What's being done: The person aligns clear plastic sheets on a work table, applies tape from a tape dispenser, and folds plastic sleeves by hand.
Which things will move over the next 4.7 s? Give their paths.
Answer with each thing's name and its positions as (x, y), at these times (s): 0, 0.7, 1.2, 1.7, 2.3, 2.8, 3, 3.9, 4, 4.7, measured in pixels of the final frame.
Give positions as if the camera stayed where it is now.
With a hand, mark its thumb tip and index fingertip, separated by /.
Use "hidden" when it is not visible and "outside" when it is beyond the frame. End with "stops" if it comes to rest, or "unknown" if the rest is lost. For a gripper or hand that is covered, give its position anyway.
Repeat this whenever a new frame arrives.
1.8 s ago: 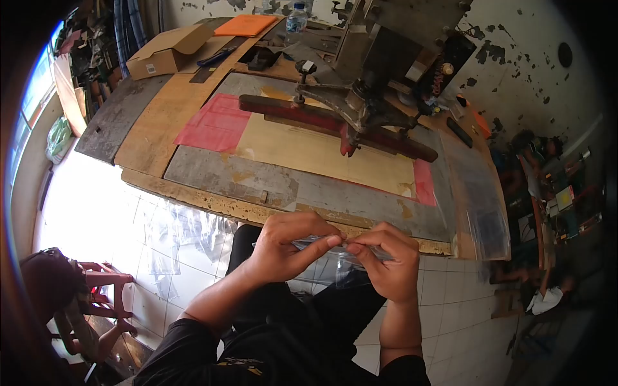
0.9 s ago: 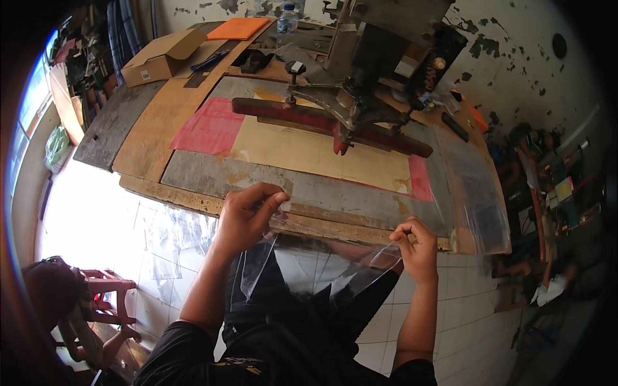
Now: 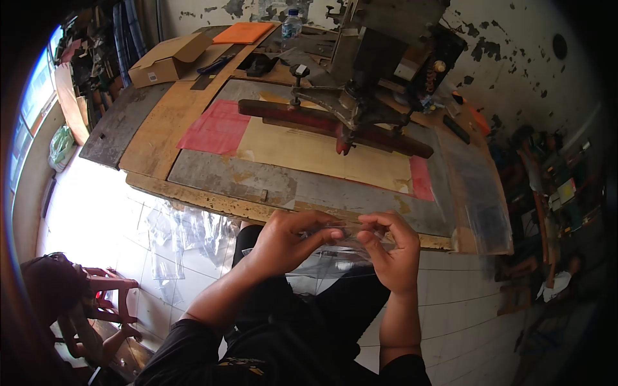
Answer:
clear plastic sleeve: (333, 257) (337, 256) (339, 257) (341, 250) (336, 237) (335, 249) (342, 238) (343, 229) (344, 229) (339, 236)
left hand: (337, 238)/(334, 225) (343, 236)/(336, 231) (314, 243)/(308, 238) (271, 231)/(265, 227) (292, 180)/(284, 158) (316, 226)/(325, 200) (333, 244)/(335, 206) (323, 244)/(325, 208) (321, 244)/(324, 208) (317, 241)/(323, 207)
right hand: (355, 232)/(361, 227) (354, 227)/(360, 223) (372, 223)/(374, 221) (424, 207)/(422, 207) (422, 199)/(422, 198) (404, 215)/(397, 201) (367, 232)/(370, 206) (365, 235)/(385, 209) (371, 237)/(392, 212) (398, 239)/(423, 221)

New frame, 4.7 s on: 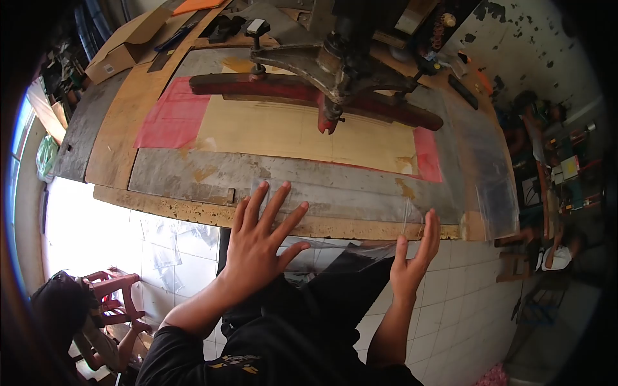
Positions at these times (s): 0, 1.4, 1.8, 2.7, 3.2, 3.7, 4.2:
left hand: (302, 246)/(305, 207) (259, 335)/(270, 297) (316, 248)/(316, 196) (306, 249)/(297, 197) (303, 247)/(297, 196) (309, 253)/(290, 191) (319, 260)/(306, 195)
right hand: (400, 235)/(431, 214) (394, 293)/(398, 300) (403, 292)/(395, 300) (369, 235)/(387, 202) (367, 233)/(387, 202) (367, 226)/(386, 199) (359, 225)/(373, 191)

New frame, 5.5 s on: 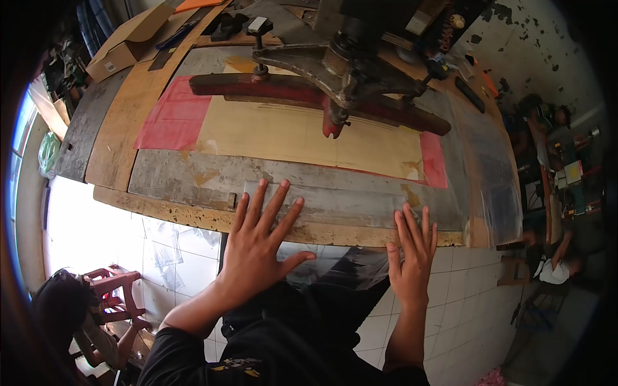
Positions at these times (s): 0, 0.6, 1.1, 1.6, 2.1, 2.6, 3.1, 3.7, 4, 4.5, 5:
clear plastic sleeve: (326, 241) (326, 241) (324, 238) (325, 239) (328, 242) (327, 238) (322, 239) (321, 245) (322, 242) (323, 254) (316, 261)
left hand: (309, 257)/(302, 200) (308, 258)/(301, 201) (310, 257)/(302, 201) (308, 257)/(301, 201) (317, 256)/(306, 198) (324, 249)/(319, 201) unknown
right hand: (388, 241)/(398, 214) (384, 243)/(406, 211) (412, 225)/(423, 211) (407, 210)/(420, 208) (371, 221)/(385, 197) (336, 231)/(342, 194) (354, 234)/(364, 203) (374, 277)/(411, 244) (349, 239)/(372, 206) (351, 246)/(385, 212) (336, 250)/(377, 218)

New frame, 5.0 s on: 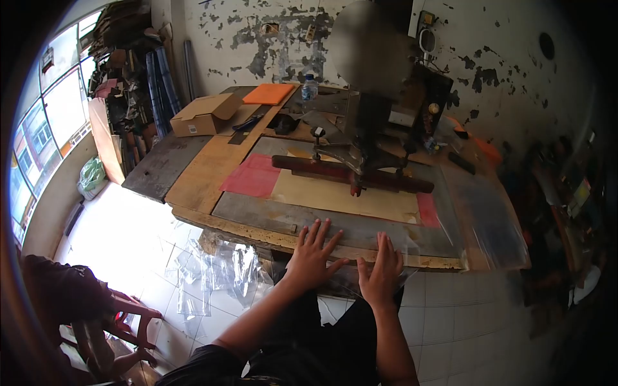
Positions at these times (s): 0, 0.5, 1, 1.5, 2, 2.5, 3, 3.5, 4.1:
clear plastic sleeve: (346, 268) (344, 277) (340, 280) (344, 270) (343, 267) (351, 261) (355, 258) (351, 258) (345, 261)
right hand: (359, 259)/(383, 235) (364, 256)/(384, 233) (365, 254)/(387, 229) (361, 253)/(381, 229) (356, 254)/(371, 231) (353, 257)/(365, 235) (356, 256)/(370, 235) (364, 256)/(380, 232) (368, 250)/(378, 230)

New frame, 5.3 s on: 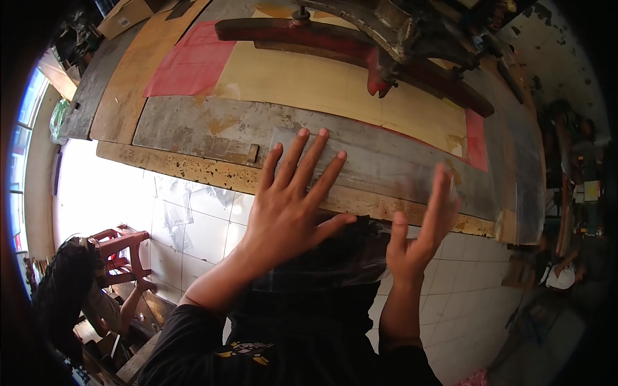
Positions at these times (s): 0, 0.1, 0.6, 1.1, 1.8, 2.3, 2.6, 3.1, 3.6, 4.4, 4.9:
clear plastic sleeve: (348, 218) (346, 218) (340, 218) (345, 216) (347, 213) (349, 213) (348, 212) (348, 214) (344, 205) (350, 201) (351, 201)
left hand: (348, 217)/(342, 155) (348, 218)/(342, 156) (348, 218)/(342, 155) (349, 220)/(342, 153) (351, 217)/(340, 149) (351, 217)/(341, 151) (351, 217)/(340, 153) (352, 218)/(344, 151) (344, 162)/(344, 124) (342, 158)/(339, 123) (341, 159)/(338, 118)
right hand: (388, 206)/(425, 169) (397, 206)/(437, 175) (380, 199)/(403, 162) (386, 211)/(432, 170) (387, 214)/(411, 176) (389, 204)/(408, 168) (396, 198)/(424, 162) (385, 190)/(404, 152) (392, 179)/(407, 141) (402, 165)/(413, 147) (401, 165)/(420, 130)

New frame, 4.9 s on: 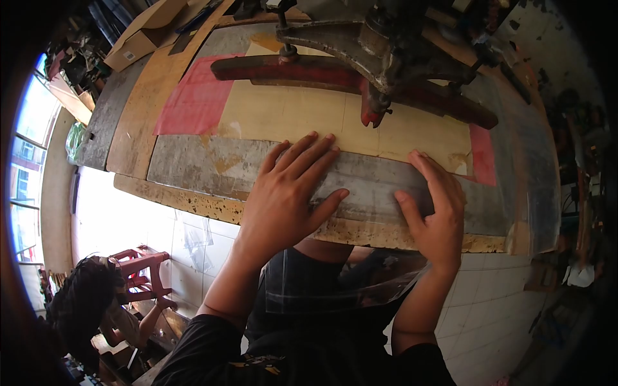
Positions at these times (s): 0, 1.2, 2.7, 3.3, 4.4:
clear plastic sleeve: (350, 233) (345, 234) (343, 240) (338, 248) (343, 246)
left hand: (338, 193)/(333, 152) (338, 186)/(328, 148) (335, 188)/(325, 150) (333, 190)/(325, 169) (333, 189)/(326, 170)
right hand: (400, 193)/(416, 156) (404, 184)/(421, 150) (401, 195)/(410, 169) (398, 205)/(413, 191) (397, 202)/(411, 189)

